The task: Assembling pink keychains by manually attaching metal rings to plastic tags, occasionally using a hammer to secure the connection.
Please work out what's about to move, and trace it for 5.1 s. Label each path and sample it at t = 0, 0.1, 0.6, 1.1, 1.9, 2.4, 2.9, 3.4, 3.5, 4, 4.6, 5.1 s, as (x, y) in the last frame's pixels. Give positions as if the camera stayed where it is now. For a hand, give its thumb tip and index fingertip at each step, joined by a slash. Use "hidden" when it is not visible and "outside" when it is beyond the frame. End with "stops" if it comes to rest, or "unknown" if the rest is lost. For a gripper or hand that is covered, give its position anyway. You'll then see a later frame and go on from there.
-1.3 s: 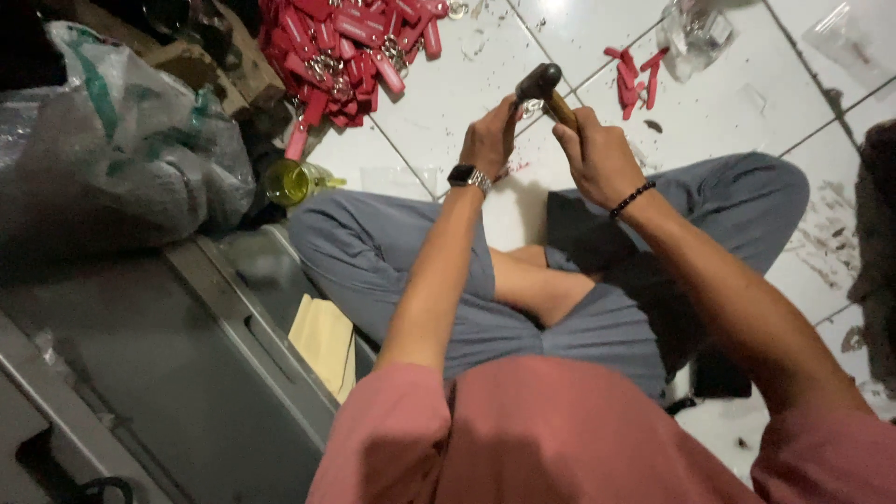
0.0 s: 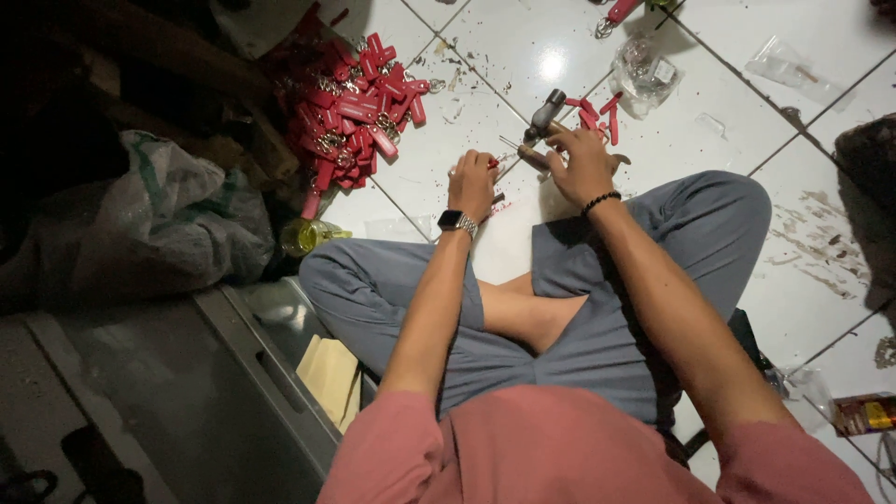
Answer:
pink keychain with metal ring: (491, 164) (497, 166) (509, 200) (493, 179) (495, 198) (541, 131) hidden hidden hidden hidden hidden hidden
clear plastic bag of metal parts: (644, 74) (644, 74) (644, 74) (644, 74) (644, 74) (644, 74) (635, 69) (625, 63) (634, 65) (663, 87) (697, 122) outside
left hand: (498, 169)/(492, 161) (501, 169)/(501, 163) (508, 198)/(511, 206) (491, 177)/(499, 174) (486, 176)/(492, 175) (478, 170)/(479, 166) (484, 166)/(491, 161) (492, 165)/(497, 163) (492, 168)/(497, 165) (492, 171)/(498, 167) (498, 178)/(504, 172) (509, 186)/(511, 181)
right hand: (549, 152)/(550, 145) (537, 156)/(541, 144) (515, 186)/(516, 188) (499, 192)/(500, 196) (493, 203)/(498, 218) (555, 133)/(550, 144) (602, 16)/(598, 6) (610, 75)/(619, 47) (632, 71)/(626, 54) (678, 69)/(674, 55) (713, 93)/(707, 86) outside

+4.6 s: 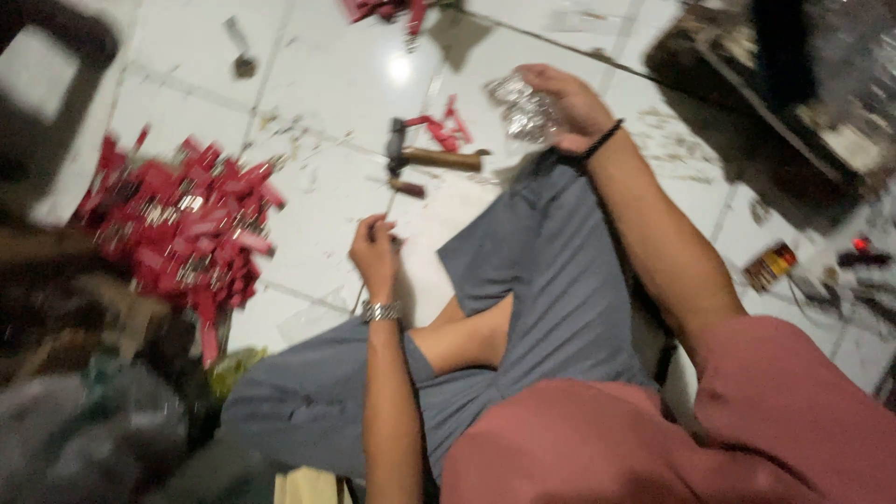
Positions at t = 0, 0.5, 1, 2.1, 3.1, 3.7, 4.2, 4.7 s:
clear plastic bag of metal parts: (525, 108) (808, 71) hidden hidden hidden hidden hidden hidden
bunch of small pink strips: (442, 129) (442, 129) (442, 129) (435, 136) (472, 58) (506, 55) (536, 38) (495, 90)
left hand: (383, 228)/(386, 219) (396, 232)/(396, 225) (387, 236)/(387, 231) (367, 219)/(374, 214) (363, 216)/(369, 210) (368, 223)/(377, 218) stops
right hand: (523, 79)/(516, 73) (740, 60)/(748, 44) (774, 106)/(790, 93) (433, 156)/(410, 144) (449, 50)/(476, 58) (484, 30)/(481, 41) (512, 32)/(522, 51) (477, 98)/(487, 100)

